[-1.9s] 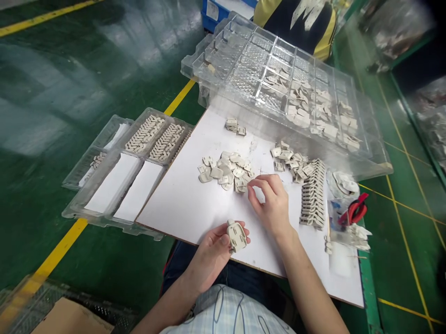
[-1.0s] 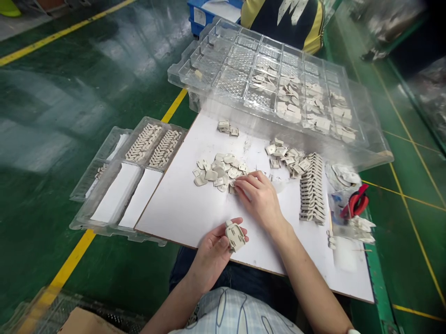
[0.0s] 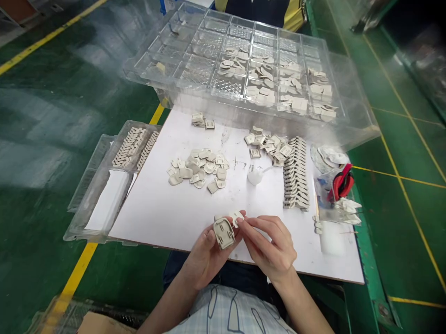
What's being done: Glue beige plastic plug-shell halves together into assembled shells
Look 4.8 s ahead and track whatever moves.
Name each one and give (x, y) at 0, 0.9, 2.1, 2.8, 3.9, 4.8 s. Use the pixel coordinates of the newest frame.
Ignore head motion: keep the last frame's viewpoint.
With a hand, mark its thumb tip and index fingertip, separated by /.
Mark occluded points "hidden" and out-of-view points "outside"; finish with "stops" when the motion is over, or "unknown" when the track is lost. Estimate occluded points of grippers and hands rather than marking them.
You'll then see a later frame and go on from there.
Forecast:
beige plug-shell half with rounded tip: (224, 232) (233, 230) (234, 228) (230, 228) (238, 259) (237, 231)
small flat beige shell cover: (237, 218) (248, 221) (248, 219) (245, 218) (260, 242) (243, 235)
left hand: (213, 226)/(230, 221) (224, 222)/(238, 219) (225, 220)/(240, 218) (224, 218)/(232, 215) (226, 256)/(251, 255) (240, 238)/(242, 228)
right hand: (243, 227)/(235, 217) outside/(438, 247) (302, 204)/(295, 215) (436, 233)/(422, 241) (273, 241)/(249, 238) (243, 242)/(245, 234)

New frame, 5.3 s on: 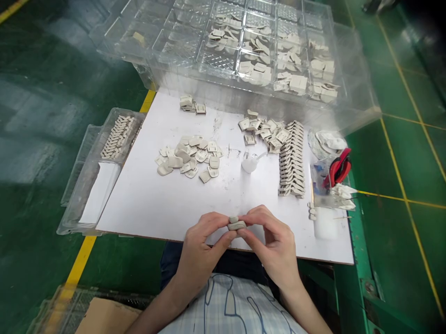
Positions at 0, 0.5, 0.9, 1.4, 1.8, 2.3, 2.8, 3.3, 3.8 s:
beige plug-shell half with rounded tip: (236, 224) (236, 218) (235, 211) (234, 212) (234, 213) (235, 215) (234, 215) (235, 214) (229, 220)
small flat beige shell cover: (237, 227) (236, 220) (235, 214) (234, 215) (234, 215) (235, 218) (234, 217) (235, 217) (229, 223)
left hand: (236, 226)/(239, 231) (232, 220)/(236, 229) (231, 213)/(233, 224) (230, 216)/(234, 223) (230, 214)/(231, 225) (231, 216)/(232, 226) (230, 215)/(232, 226) (231, 217)/(234, 223) (224, 214)/(228, 225)
right hand: (238, 226)/(236, 223) (237, 223)/(239, 227) (236, 215)/(237, 218) (236, 216)/(237, 217) (235, 217)/(237, 220) (236, 220)/(237, 221) (235, 219)/(235, 220) (236, 219)/(236, 221) (233, 228)/(232, 219)

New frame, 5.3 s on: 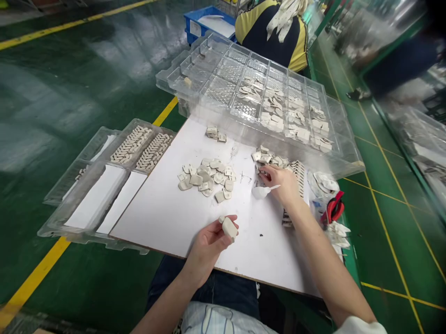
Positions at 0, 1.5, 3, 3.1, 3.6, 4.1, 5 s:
beige plug-shell half with rounded tip: (229, 227) (228, 232) (231, 233) (230, 232) (230, 232) (229, 232) (242, 243)
square slotted beige shell half: (262, 170) (245, 224) (247, 223) (247, 223) (247, 223) (246, 223) (261, 236)
white glue bottle with nozzle: (261, 192) (298, 205) (284, 219) (289, 217) (289, 216) (261, 196) (257, 196)
left hand: (233, 235)/(234, 219) (223, 226)/(236, 223) (226, 225)/(239, 224) (224, 225)/(238, 224) (224, 225)/(237, 223) (224, 225)/(236, 223) (236, 230)/(251, 229)
right hand: (264, 174)/(259, 173) (302, 204)/(295, 200) (281, 207)/(282, 228) (286, 206)/(286, 228) (289, 205)/(287, 226) (258, 198)/(256, 195) (356, 232)/(355, 239)

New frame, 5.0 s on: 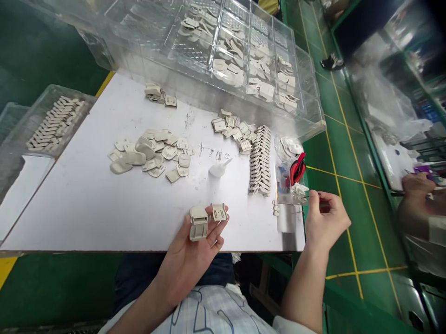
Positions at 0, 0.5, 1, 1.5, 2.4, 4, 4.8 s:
beige plug-shell half with rounded tip: (199, 224) (202, 220) (202, 220) (201, 220) (198, 221) (179, 288) (180, 254)
square slotted beige shell half: (219, 212) (220, 210) (219, 209) (220, 209) (218, 210) (210, 259) (217, 242)
thin metal pick: (307, 199) (275, 204) (225, 214) (255, 210) hidden hidden hidden
left hand: (193, 211)/(208, 208) (192, 208)/(211, 205) (193, 208)/(210, 205) (191, 208)/(209, 204) (192, 211)/(205, 206) (163, 292)/(196, 259) (180, 263)/(188, 227)

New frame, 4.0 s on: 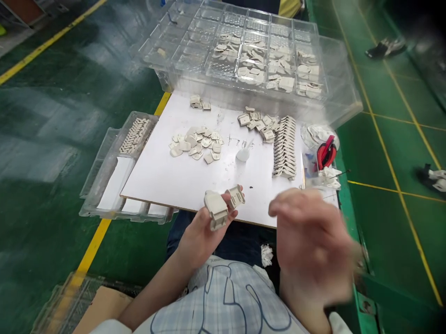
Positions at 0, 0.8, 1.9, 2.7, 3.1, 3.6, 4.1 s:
beige plug-shell half with rounded tip: (216, 209) (216, 198) (223, 186) (229, 188) (237, 180) (237, 180) (236, 191)
square slotted beige shell half: (236, 196) (242, 195) (240, 187) (239, 191) (235, 195) (235, 196) (235, 203)
left hand: (207, 204)/(227, 198) (216, 197)/(221, 186) (225, 185)/(225, 181) (233, 189)/(231, 182) (235, 197)/(235, 187) (229, 195)/(234, 194) (227, 205)/(236, 200)
right hand: (307, 211)/(278, 214) (243, 202)/(243, 189) (239, 194)/(240, 181) (233, 199)/(236, 188) (236, 193)/(237, 186) (240, 193)/(237, 189) (236, 202)/(237, 195)

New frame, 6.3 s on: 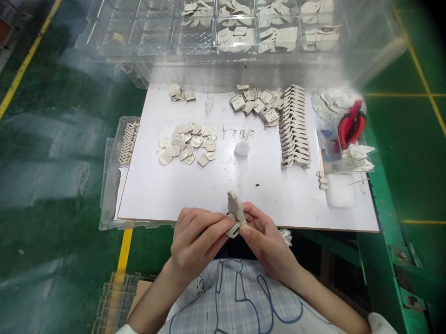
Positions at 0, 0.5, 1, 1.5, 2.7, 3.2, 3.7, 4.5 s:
beige plug-shell half with rounded tip: (236, 206) (236, 205) (255, 239) (178, 203) (145, 202) stops
square slotted beige shell half: (233, 230) (234, 229) (228, 230) (153, 213) (130, 211) stops
white glue bottle with nozzle: (242, 148) (242, 148) (242, 148) (242, 148) (242, 148) (242, 148) (275, 147) (268, 174)
beige plug-shell half with rounded tip: hidden hidden hidden hidden (292, 199) (212, 213) (219, 196) (222, 194)
left hand: (229, 224)/(234, 224) (228, 220)/(233, 227) (229, 237)/(229, 225) (160, 211)/(156, 214) (216, 224)/(224, 221) (197, 203)/(219, 202) (208, 191)/(226, 185) (212, 188)/(231, 186)
right hand: (239, 227)/(234, 215) (239, 225)/(234, 215) (239, 231)/(235, 217) (237, 212)/(230, 194) (291, 193)/(291, 191) (239, 206)/(226, 193) (259, 150)/(265, 147) (257, 160)/(266, 182)

